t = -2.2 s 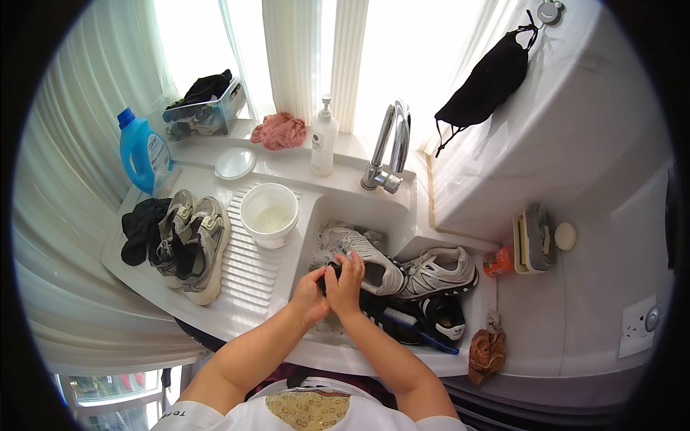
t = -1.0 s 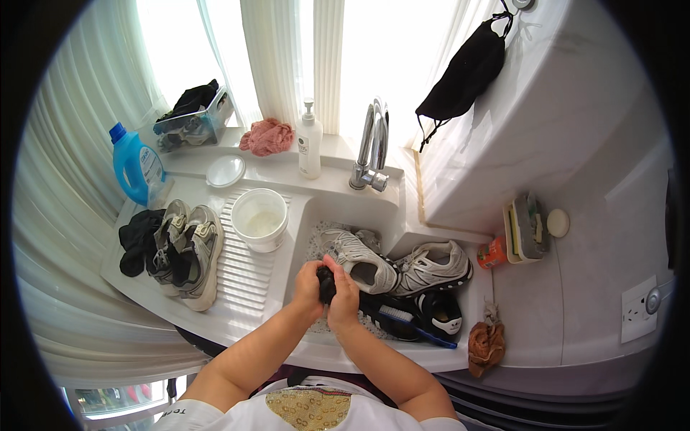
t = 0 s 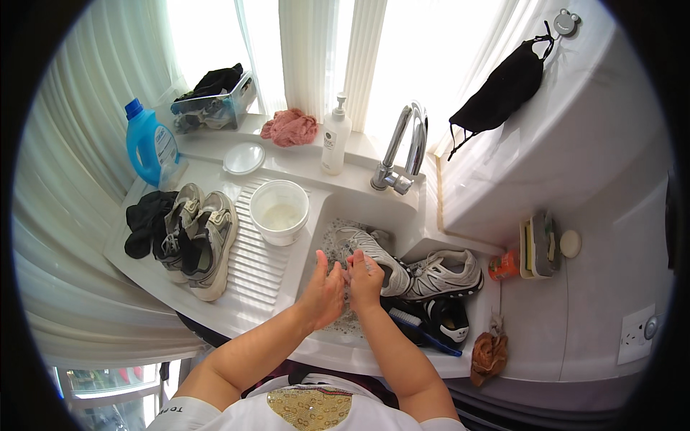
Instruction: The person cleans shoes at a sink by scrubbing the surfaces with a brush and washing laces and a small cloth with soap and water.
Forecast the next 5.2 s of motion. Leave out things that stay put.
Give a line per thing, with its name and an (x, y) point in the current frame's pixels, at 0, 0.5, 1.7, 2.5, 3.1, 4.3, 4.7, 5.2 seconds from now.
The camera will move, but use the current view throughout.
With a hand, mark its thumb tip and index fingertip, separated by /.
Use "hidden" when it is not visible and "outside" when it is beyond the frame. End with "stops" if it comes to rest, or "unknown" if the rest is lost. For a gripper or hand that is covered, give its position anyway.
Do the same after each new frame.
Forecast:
bundle of black shoelaces: (347, 276) (346, 276) (343, 268) (361, 281) (360, 285) (324, 299) (331, 303) hidden
left hand: (316, 251)/(352, 263) (325, 256)/(339, 265) (304, 209)/(304, 209) (351, 294)/(357, 290) (340, 272)/(342, 277) (315, 277)/(321, 287) (328, 271)/(334, 280) (341, 270)/(360, 273)
right hand: (358, 251)/(349, 261) (349, 247)/(346, 257) (349, 251)/(344, 248) (378, 254)/(365, 266) (377, 258)/(371, 263) (332, 309)/(339, 314) (336, 275)/(333, 283) (345, 275)/(354, 263)

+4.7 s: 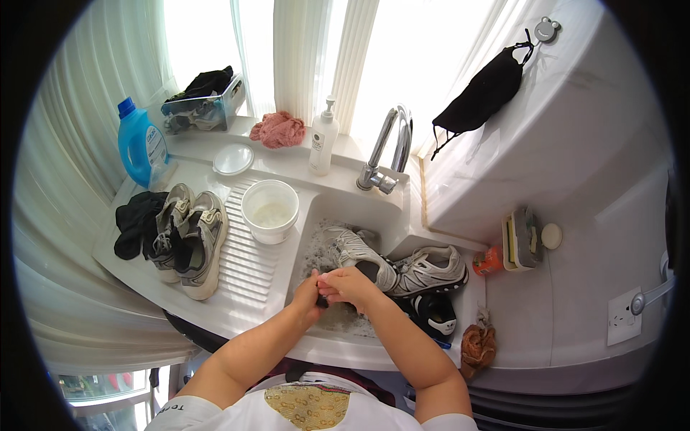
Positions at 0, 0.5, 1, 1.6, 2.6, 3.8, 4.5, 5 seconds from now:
bundle of black shoelaces: (321, 301) hidden hidden (329, 290) hidden hidden hidden (318, 287)
left hand: (317, 270)/(324, 278) (330, 268)/(349, 270) (329, 266)/(343, 265) (333, 266)/(347, 264) (329, 270)/(347, 272) (319, 261)/(334, 261) (327, 263)/(344, 263) (323, 262)/(339, 261)
right hand: (326, 272)/(323, 280) (334, 273)/(343, 261) (327, 282)/(333, 263) (336, 270)/(344, 254) (327, 272)/(338, 252) (314, 285)/(322, 264) (333, 269)/(341, 247) (326, 276)/(331, 252)

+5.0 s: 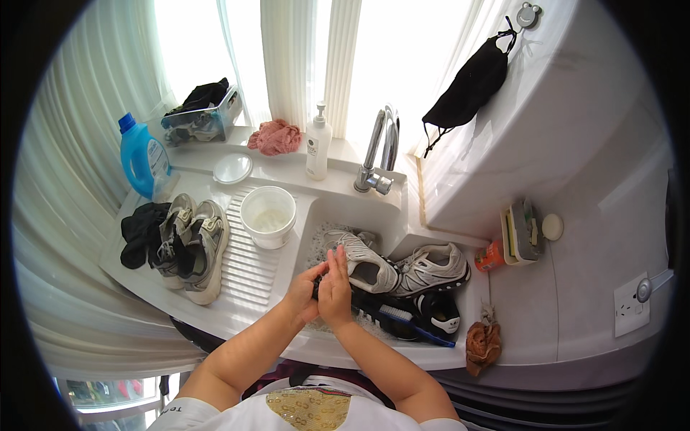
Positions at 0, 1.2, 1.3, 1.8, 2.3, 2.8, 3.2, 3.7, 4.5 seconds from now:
bundle of black shoelaces: (316, 289) hidden hidden hidden (341, 276) hidden hidden hidden hidden
left hand: (320, 264)/(336, 263) (314, 260)/(330, 257) (319, 266)/(335, 263) (304, 263)/(317, 260) (322, 271)/(341, 270) (312, 264)/(325, 260) (323, 268)/(339, 263) (326, 266)/(338, 266) (308, 257)/(324, 261)
right hand: (324, 278)/(328, 254) (307, 268)/(322, 257) (318, 271)/(325, 254) (311, 285)/(313, 268) (331, 266)/(334, 272) (313, 286)/(318, 263) (325, 277)/(333, 256) (335, 264)/(345, 250) (309, 288)/(315, 272)

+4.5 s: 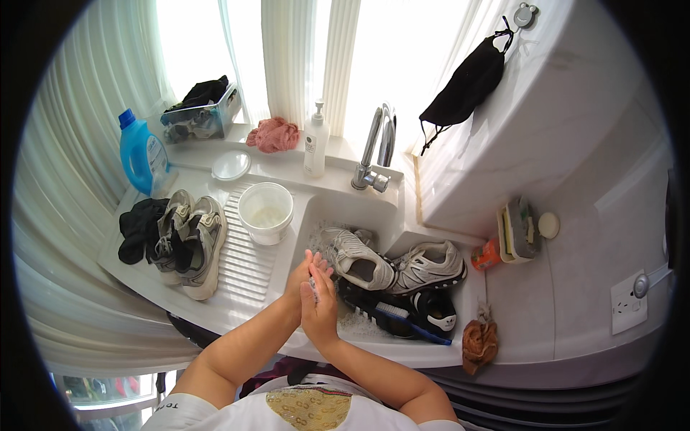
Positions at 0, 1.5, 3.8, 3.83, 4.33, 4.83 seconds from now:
bundle of black shoelaces: hidden (314, 304) hidden hidden hidden (342, 288)
left hand: (307, 252)/(323, 257) (299, 277)/(316, 283) (320, 313)/(323, 299) (318, 316)/(323, 302) (314, 320)/(317, 313) (346, 284)/(352, 276)
right hand: (307, 282)/(313, 267) (320, 306)/(315, 297) (333, 305)/(333, 304) (332, 306)/(333, 306) (339, 301)/(340, 303) (352, 266)/(335, 268)

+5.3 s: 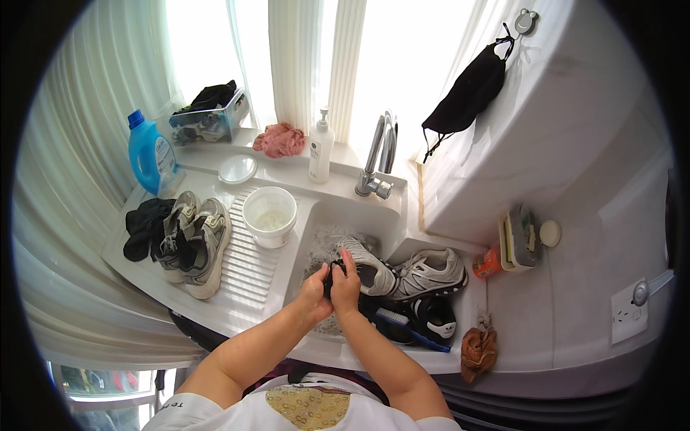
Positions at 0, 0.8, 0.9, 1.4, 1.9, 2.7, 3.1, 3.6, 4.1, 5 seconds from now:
bundle of black shoelaces: (332, 277) (330, 290) (330, 292) (311, 288) (315, 281) (322, 269) (319, 275) (324, 283) (330, 291) (321, 301)
right hand: (328, 270)/(334, 252) (324, 274)/(331, 259) (333, 264)/(340, 251) (311, 279)/(317, 261) (332, 266)/(342, 252) (321, 276)/(332, 259) (329, 279)/(333, 260) (330, 268)/(340, 254) (349, 269)/(329, 270) (322, 287)/(333, 264)

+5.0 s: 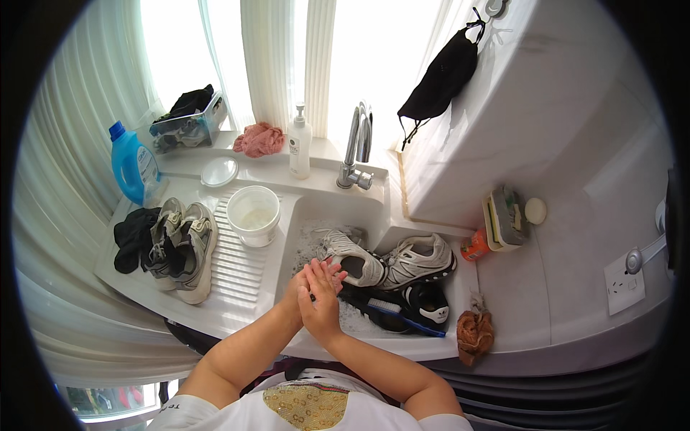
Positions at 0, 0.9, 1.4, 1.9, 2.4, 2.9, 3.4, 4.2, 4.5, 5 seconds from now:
bundle of black shoelaces: (312, 295) (334, 276) (324, 277) (318, 282) (318, 280) (318, 278) (314, 279) (315, 277) (316, 276) (318, 271)
left hand: (313, 264)/(329, 262) (327, 245)/(357, 251) (327, 255)/(347, 254) (322, 262)/(341, 263) (313, 254)/(330, 250) (319, 260)/(336, 259) (316, 258)/(331, 253) (312, 254)/(329, 252) (318, 249)/(334, 246) (311, 239)/(317, 254)
right hand: (311, 281)/(320, 257) (337, 264)/(347, 243) (320, 275)/(333, 250) (324, 262)/(335, 240) (304, 277)/(312, 253) (322, 258)/(332, 237) (318, 266)/(328, 247) (303, 283)/(311, 259) (327, 258)/(336, 239) (345, 260)/(331, 260)

